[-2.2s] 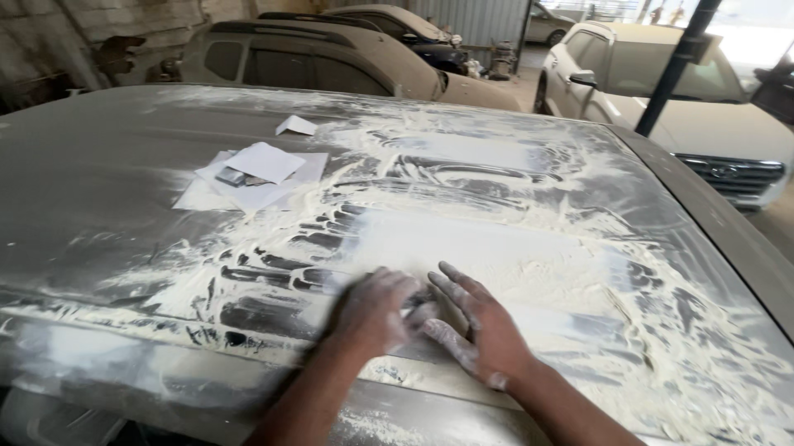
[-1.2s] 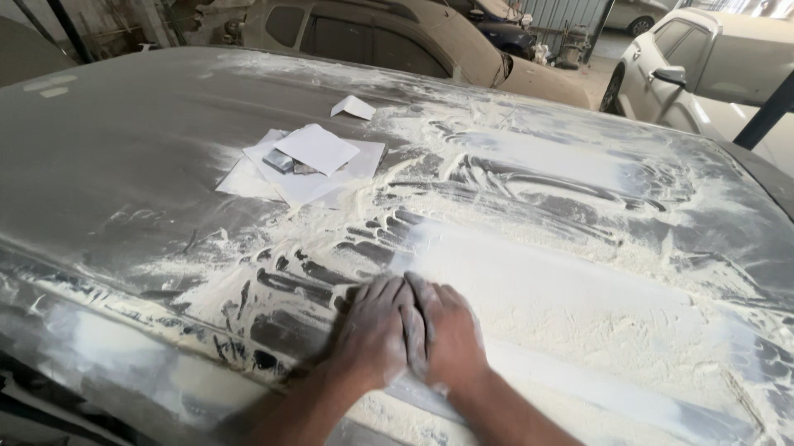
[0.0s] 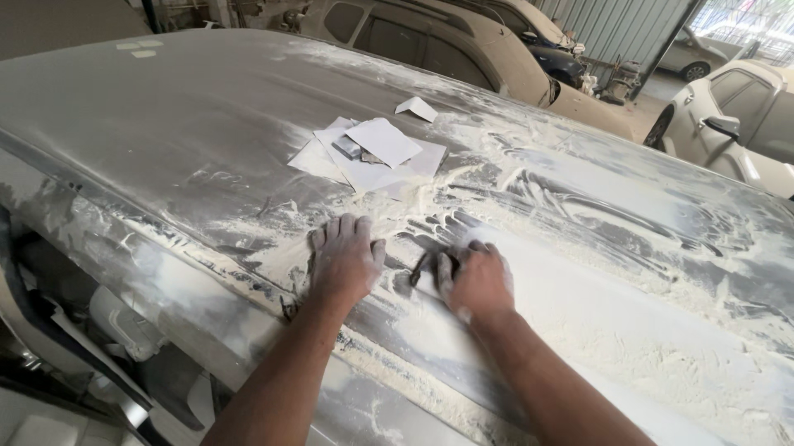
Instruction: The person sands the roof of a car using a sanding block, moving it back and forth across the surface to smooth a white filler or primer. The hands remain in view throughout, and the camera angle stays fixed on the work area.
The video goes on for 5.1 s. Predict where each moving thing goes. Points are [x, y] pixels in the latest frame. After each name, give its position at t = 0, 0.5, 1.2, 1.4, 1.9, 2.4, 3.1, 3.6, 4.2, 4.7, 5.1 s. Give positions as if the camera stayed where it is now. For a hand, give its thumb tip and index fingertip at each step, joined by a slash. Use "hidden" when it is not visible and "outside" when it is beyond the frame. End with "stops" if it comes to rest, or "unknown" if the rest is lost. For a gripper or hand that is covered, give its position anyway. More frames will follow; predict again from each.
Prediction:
dark sanding block wrapped in sandpaper: [437, 275] [458, 283] [450, 270] [477, 325] [498, 306] [568, 336] [706, 390] outside [742, 389] [667, 403] [658, 426]
left hand: [383, 242]/[366, 223] [387, 243]/[370, 218] [386, 242]/[372, 219] [386, 244]/[371, 221] [382, 244]/[367, 224] [380, 243]/[366, 226] [402, 262]/[379, 232] outside/[657, 400] [520, 380]/[488, 311] [573, 412]/[524, 328] [438, 333]/[418, 274]
right hand: [444, 268]/[455, 264] [461, 275]/[467, 269] [462, 279]/[465, 263] [478, 306]/[481, 292] [509, 313]/[505, 294] [594, 351]/[596, 339] [729, 399]/[734, 392] outside [776, 377]/[766, 368] [689, 398]/[692, 385] [644, 442]/[659, 385]

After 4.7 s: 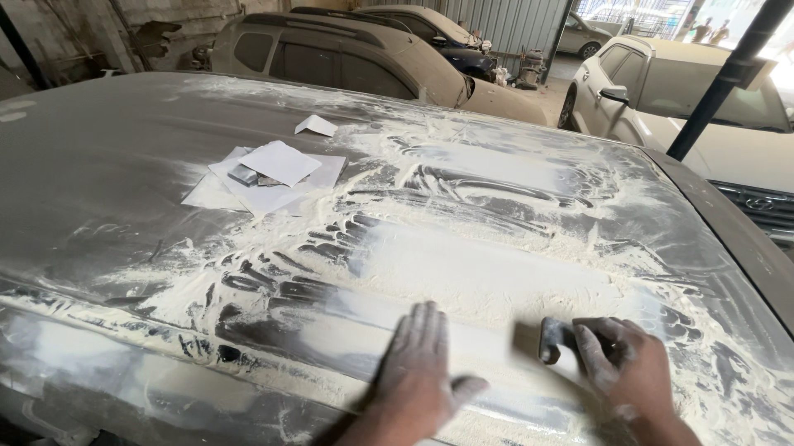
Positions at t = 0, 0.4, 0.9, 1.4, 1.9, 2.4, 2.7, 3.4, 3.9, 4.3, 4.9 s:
dark sanding block wrapped in sandpaper: [568, 348] [559, 370] [442, 336] [524, 369] [369, 314] [641, 396] [384, 312] [563, 383] [449, 332] [709, 401] [733, 404]
left hand: [483, 378]/[436, 313] [356, 338]/[332, 286] [314, 306]/[289, 264] [279, 297]/[257, 261] [285, 297]/[266, 263] [282, 300]/[268, 263] [285, 301]/[273, 269] [288, 304]/[278, 270] [314, 306]/[303, 265] [531, 387]/[503, 318] [385, 359]/[344, 304]
right hand: [582, 339]/[585, 327] [550, 387]/[556, 334] [433, 356]/[428, 323] [531, 394]/[517, 351] [360, 332]/[358, 300] [636, 381]/[647, 368] [371, 334]/[373, 305] [550, 405]/[549, 366] [430, 353]/[428, 315] [701, 381]/[696, 365] [749, 388]/[739, 371]

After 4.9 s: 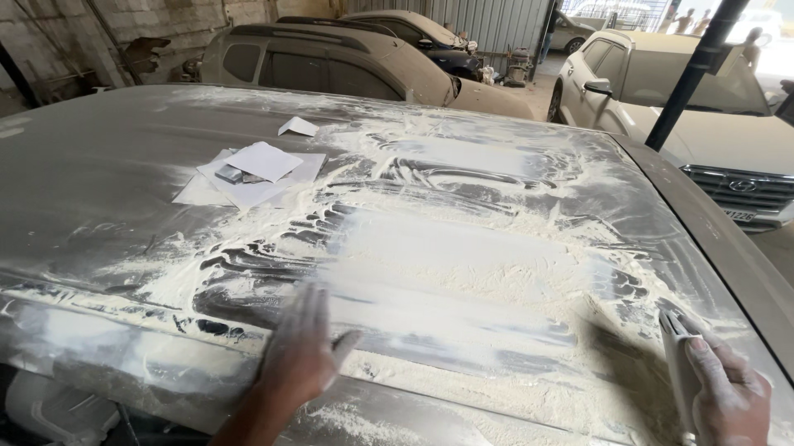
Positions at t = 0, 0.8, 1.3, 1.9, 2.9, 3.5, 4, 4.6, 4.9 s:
dark sanding block wrapped in sandpaper: [684, 359] [631, 347] [503, 297] [472, 276] [380, 279] [353, 275] [350, 258] [357, 270] [370, 281]
left hand: [365, 336]/[327, 290] [473, 393]/[441, 334] [372, 305]/[341, 266] [344, 279]/[335, 264] [316, 263]/[300, 245] [315, 261]/[306, 247] stops
right hand: [695, 343]/[689, 329] [628, 337]/[628, 316] [507, 297]/[509, 285] [464, 276]/[472, 267] [363, 269]/[363, 261] [341, 263]/[344, 264] [343, 266]/[347, 255] [339, 259]/[338, 252] [357, 268]/[357, 258]

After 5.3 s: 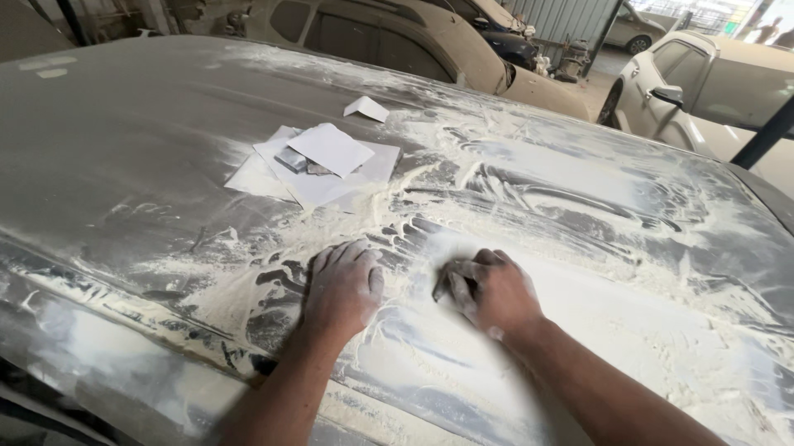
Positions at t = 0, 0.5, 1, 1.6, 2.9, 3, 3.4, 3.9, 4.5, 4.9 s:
dark sanding block wrapped in sandpaper: [458, 285] [477, 325] [452, 285] [450, 285] [488, 352] [531, 361] [594, 343] [568, 335] [559, 332] [559, 342]
left hand: [377, 270]/[372, 253] [379, 270]/[375, 254] [381, 267]/[377, 252] [380, 269]/[376, 255] [432, 318]/[418, 275] [460, 360]/[438, 301] [612, 445]/[582, 417] [577, 322]/[566, 301] [556, 316]/[552, 310] [539, 332]/[539, 317]
right hand: [456, 295]/[454, 285] [469, 307]/[465, 289] [453, 296]/[459, 286] [444, 289]/[445, 291] [477, 337]/[467, 324] [539, 350]/[530, 344] [601, 332]/[599, 328] [573, 321]/[569, 315] [563, 328]/[562, 311] [560, 339]/[560, 318]

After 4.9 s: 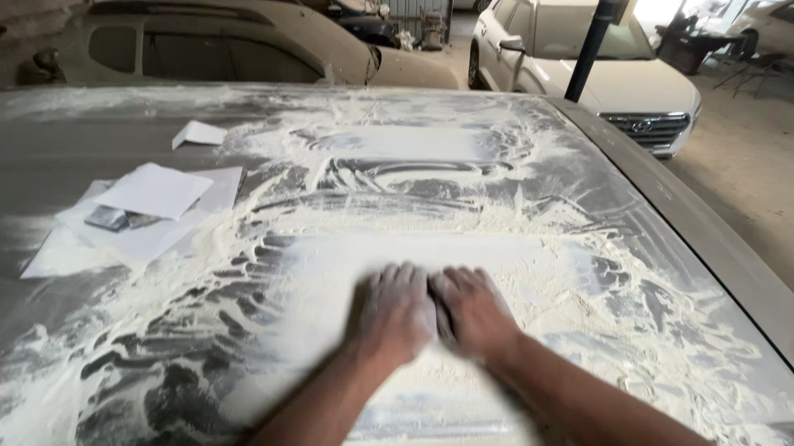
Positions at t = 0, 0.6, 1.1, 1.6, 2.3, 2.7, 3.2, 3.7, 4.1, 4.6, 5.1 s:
dark sanding block wrapped in sandpaper: [437, 304] [440, 274] [459, 320] [463, 274] [472, 269] [443, 274] [464, 293] [429, 314] [387, 308] [379, 290] [385, 284]
left hand: [417, 301]/[416, 288] [432, 280]/[429, 270] [450, 297]/[448, 281] [453, 277]/[450, 272] [467, 266]/[461, 259] [425, 360]/[380, 304] [544, 401]/[510, 346] [181, 345]/[143, 315] [210, 306]/[173, 276] [218, 301]/[181, 277] [234, 300]/[205, 276]
right hand: [435, 300]/[432, 282] [446, 283]/[440, 259] [460, 295]/[451, 284] [467, 292]/[461, 270] [478, 280]/[472, 260] [444, 309]/[452, 248] [472, 314]/[463, 260] [423, 312]/[421, 292] [373, 300]/[369, 284] [368, 290]/[362, 275] [382, 285]/[384, 261]

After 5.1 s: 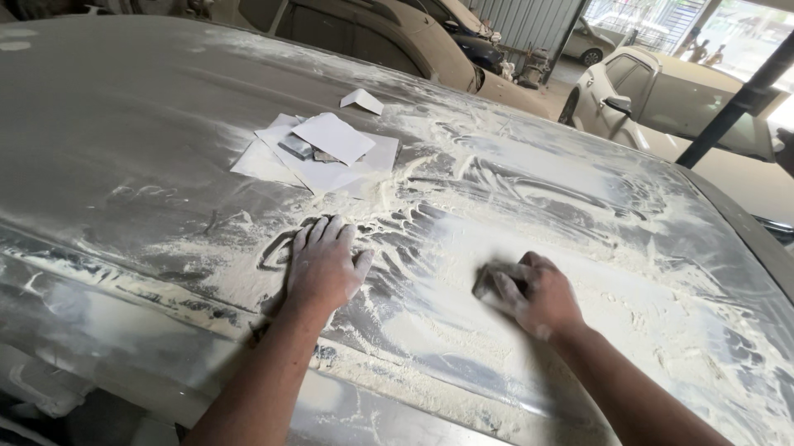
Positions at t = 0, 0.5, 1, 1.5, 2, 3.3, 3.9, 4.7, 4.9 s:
dark sanding block wrapped in sandpaper: [501, 286] [512, 321] [490, 288] [480, 265] [515, 315] [418, 260] [449, 290] [495, 303] [484, 280]
left hand: [371, 252]/[348, 224] [349, 295]/[329, 243] [294, 306]/[271, 301] [285, 303]/[260, 331] [293, 305]/[268, 332] [300, 305]/[280, 334] [299, 301]/[280, 329] [296, 309]/[272, 337] [293, 312]/[270, 341]
right hand: [501, 286]/[504, 265] [500, 296]/[493, 282] [491, 281]/[482, 270] [493, 281]/[497, 266] [508, 309]/[508, 283] [417, 261]/[428, 259] [430, 271]/[413, 248] [484, 285]/[467, 280] [489, 286]/[488, 269]

